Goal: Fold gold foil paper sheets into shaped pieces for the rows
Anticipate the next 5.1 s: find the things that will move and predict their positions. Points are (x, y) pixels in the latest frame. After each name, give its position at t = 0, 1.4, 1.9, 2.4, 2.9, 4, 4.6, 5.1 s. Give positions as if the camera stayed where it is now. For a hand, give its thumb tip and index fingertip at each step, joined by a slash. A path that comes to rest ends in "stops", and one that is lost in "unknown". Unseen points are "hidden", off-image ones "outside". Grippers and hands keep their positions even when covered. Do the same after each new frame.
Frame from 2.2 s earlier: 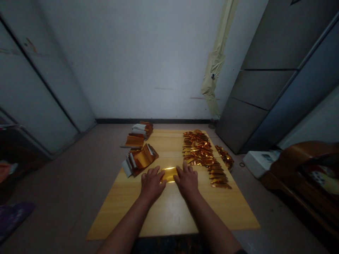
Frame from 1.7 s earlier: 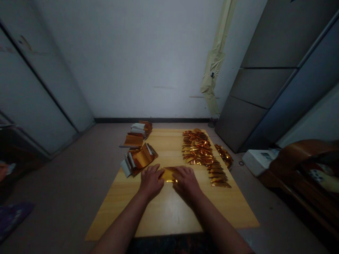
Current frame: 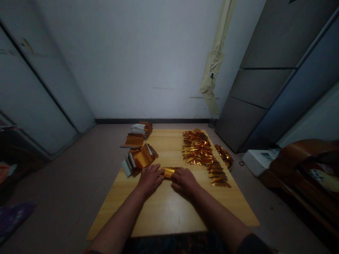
left hand: (162, 176)/(165, 170) (163, 169)/(162, 171) (163, 169)/(164, 168) (164, 171)/(166, 172) (165, 171)/(166, 172) (161, 173)/(167, 168) (161, 173)/(165, 172) (162, 176)/(163, 179)
right hand: (174, 181)/(172, 179) (176, 168)/(177, 170) (176, 168)/(177, 168) (174, 170)/(176, 169) (173, 171)/(177, 168) (180, 172)/(177, 170) (179, 171)/(176, 171) (179, 176)/(177, 179)

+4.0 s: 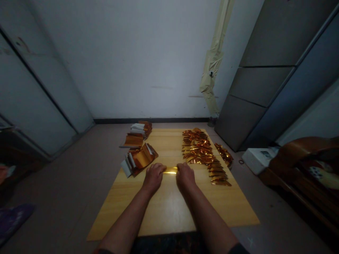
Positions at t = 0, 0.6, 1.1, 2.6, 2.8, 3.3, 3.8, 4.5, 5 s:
left hand: (161, 172)/(167, 168) (160, 173)/(164, 171) (162, 176)/(163, 178) (163, 172)/(164, 173) stops
right hand: (180, 171)/(177, 170) (179, 170)/(176, 170) (179, 176)/(177, 179) (178, 171)/(177, 171) (177, 170)/(176, 170) (171, 172)/(174, 169) (175, 173)/(175, 171) (180, 172)/(177, 173) (179, 173)/(176, 172)

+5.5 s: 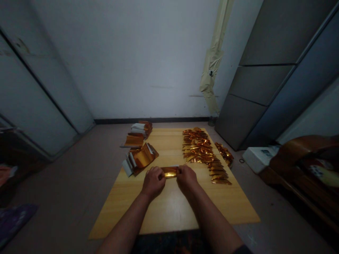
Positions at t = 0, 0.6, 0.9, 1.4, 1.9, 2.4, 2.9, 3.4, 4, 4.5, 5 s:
left hand: (162, 177)/(163, 179) (163, 178)/(166, 171) (162, 177)/(165, 163) (161, 178)/(165, 175) (158, 183)/(166, 179) (159, 187)/(166, 180) (163, 184)/(166, 184) (166, 182)/(169, 178) (167, 184)/(170, 177) stops
right hand: (179, 172)/(177, 174) (181, 176)/(178, 166) (179, 175)/(177, 169) (180, 177)/(177, 175) (179, 180)/(177, 180) (179, 180)/(178, 181) (174, 182)/(172, 182) (179, 181)/(178, 183) (176, 171)/(175, 163) (172, 174)/(172, 175) (172, 177)/(171, 175)

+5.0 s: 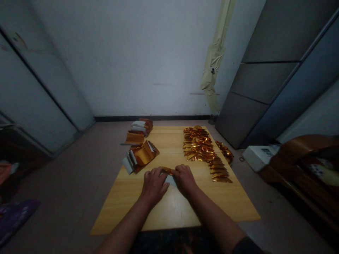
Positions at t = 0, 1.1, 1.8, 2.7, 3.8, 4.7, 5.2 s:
left hand: (167, 182)/(168, 176) (166, 183)/(169, 176) (166, 183)/(170, 173) (167, 183)/(170, 173) (169, 184)/(169, 173) (170, 179)/(175, 172) (171, 181)/(174, 171)
right hand: (173, 175)/(171, 173) (174, 176)/(172, 173) (178, 178)/(176, 172) (185, 173)/(181, 170) (177, 184)/(175, 179) (178, 179)/(175, 176) (178, 179)/(175, 176)

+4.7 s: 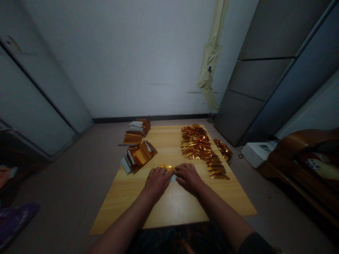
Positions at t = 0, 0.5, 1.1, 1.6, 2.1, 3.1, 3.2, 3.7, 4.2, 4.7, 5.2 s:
right hand: (176, 178)/(173, 175) (176, 178)/(173, 175) (176, 178)/(173, 174) (174, 174)/(174, 174) (176, 178)/(174, 175) (175, 175)/(173, 176) (175, 176)/(173, 176) (175, 172)/(175, 174) stops

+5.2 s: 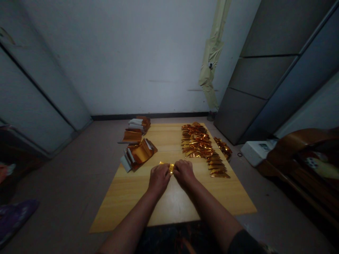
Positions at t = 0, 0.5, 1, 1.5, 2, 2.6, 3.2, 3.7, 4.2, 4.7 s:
right hand: (175, 170)/(175, 171) (179, 170)/(174, 170) (175, 171)/(174, 170) (174, 177)/(171, 178) (175, 176)/(170, 177) (173, 174)/(170, 173) (176, 171)/(171, 169) (175, 171)/(170, 167) (171, 170)/(172, 173) (171, 168)/(172, 171)

